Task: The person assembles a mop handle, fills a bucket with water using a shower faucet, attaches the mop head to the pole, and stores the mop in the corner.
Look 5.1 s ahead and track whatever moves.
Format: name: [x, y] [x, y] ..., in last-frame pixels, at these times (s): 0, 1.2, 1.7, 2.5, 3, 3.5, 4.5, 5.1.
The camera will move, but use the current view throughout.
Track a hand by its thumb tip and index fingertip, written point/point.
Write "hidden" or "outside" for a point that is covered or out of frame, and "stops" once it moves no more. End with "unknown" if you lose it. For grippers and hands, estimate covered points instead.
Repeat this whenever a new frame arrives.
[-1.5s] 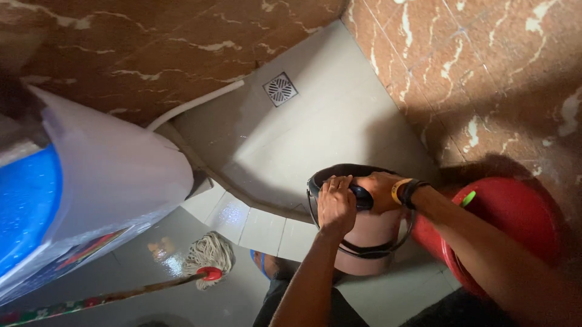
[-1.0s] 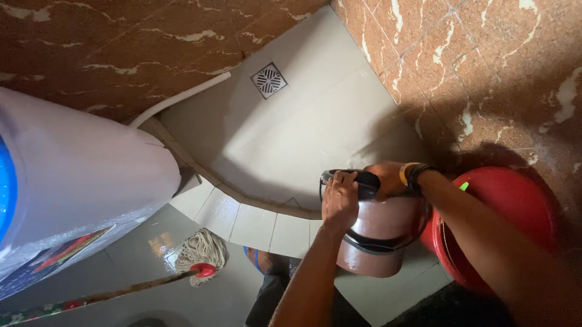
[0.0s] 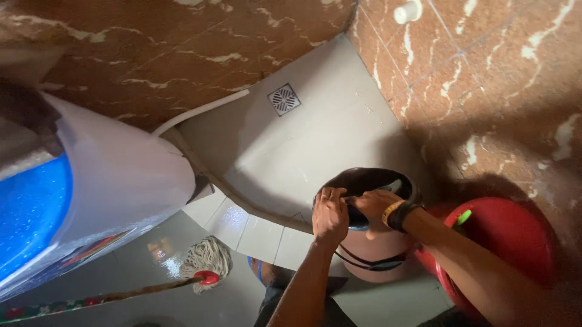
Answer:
pink mop bucket with black wringer: [371, 223] [376, 222] [368, 210] [290, 159] [272, 165] [254, 181] [176, 288] outside
left hand: [340, 199]/[343, 191] [322, 211]/[325, 191] [319, 206]/[321, 188] [279, 205]/[273, 185] [257, 197]/[234, 202] [247, 212]/[226, 214] outside outside
right hand: [371, 232]/[353, 203] [351, 202]/[343, 187] [350, 214]/[339, 194] [307, 208]/[292, 183] [292, 227]/[275, 203] [284, 237]/[268, 201] [206, 234]/[222, 206] [185, 322]/[201, 286]

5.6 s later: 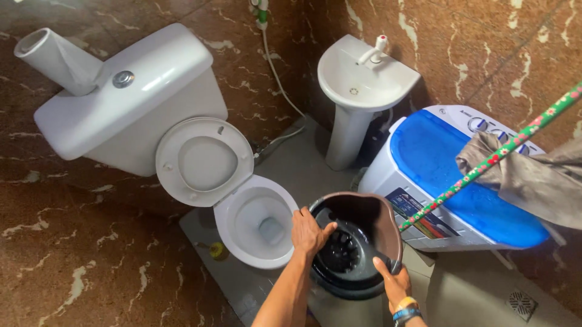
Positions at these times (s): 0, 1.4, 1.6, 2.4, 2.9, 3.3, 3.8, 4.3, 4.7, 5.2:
pink mop bucket with black wringer: [353, 244] [297, 129] [296, 132] [298, 134] [297, 132] [297, 108] stops
string mop with green floral handle: [473, 174] [473, 174] [473, 174] [473, 174] [473, 174] [473, 174] [473, 174] [473, 174] [473, 174] [437, 107]
left hand: [335, 226]/[306, 212] [286, 142]/[268, 132] [286, 146]/[268, 137] [288, 145]/[275, 135] [288, 142]/[277, 132] [289, 124]/[281, 120] [286, 86]/[280, 79] [340, 64]/[334, 51] [408, 100]/[405, 63] [428, 127]/[421, 96]
right hand: [377, 261]/[386, 261] [315, 147]/[328, 140] [312, 147]/[324, 141] [309, 146]/[319, 138] [309, 146]/[319, 137] [301, 134]/[309, 122] [305, 89]/[316, 73] [354, 65]/[371, 42] [444, 64]/[482, 45] [453, 70]/[446, 78]

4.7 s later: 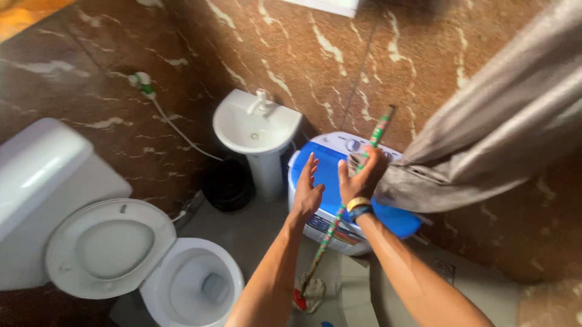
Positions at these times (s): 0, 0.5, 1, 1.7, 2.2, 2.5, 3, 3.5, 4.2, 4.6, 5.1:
string mop with green floral handle: [343, 209] [345, 189] [326, 186] [239, 158] [173, 136] [127, 90] [106, 19] [145, 49] [188, 86] [196, 101] [207, 94]
left hand: [319, 188]/[309, 155] [344, 202]/[332, 174] [326, 196]/[321, 195] [232, 138]/[240, 138] [195, 182]/[194, 164] [162, 131]/[164, 119] [143, 70]/[136, 45] [174, 85]/[174, 88] [199, 114]/[197, 112] [198, 119]/[200, 111] [208, 123]/[206, 112]
right hand: [338, 162]/[363, 147] [348, 160]/[346, 163] [334, 157]/[327, 158] [252, 199]/[255, 205] [168, 147]/[176, 150] [112, 85]/[126, 91] [92, 17]/[106, 27] [137, 51]/[147, 60] [186, 98]/[190, 106] [203, 122]/[205, 125] [213, 106]/[215, 104]

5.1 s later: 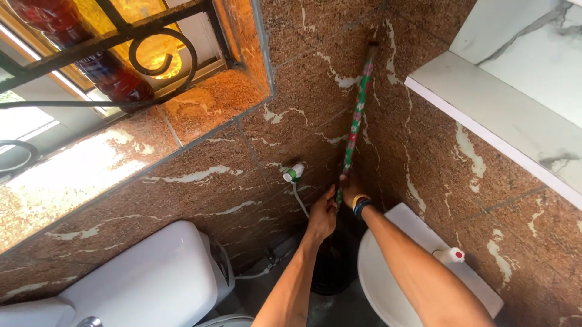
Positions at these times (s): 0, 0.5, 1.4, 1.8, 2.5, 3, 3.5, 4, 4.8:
string mop with green floral handle: [346, 165] [346, 161] [412, 188] stops
left hand: [331, 208]/[332, 188] [326, 209]/[323, 194] outside outside outside outside outside outside outside
right hand: [341, 174]/[343, 167] [349, 173]/[350, 163] outside outside outside outside outside outside outside

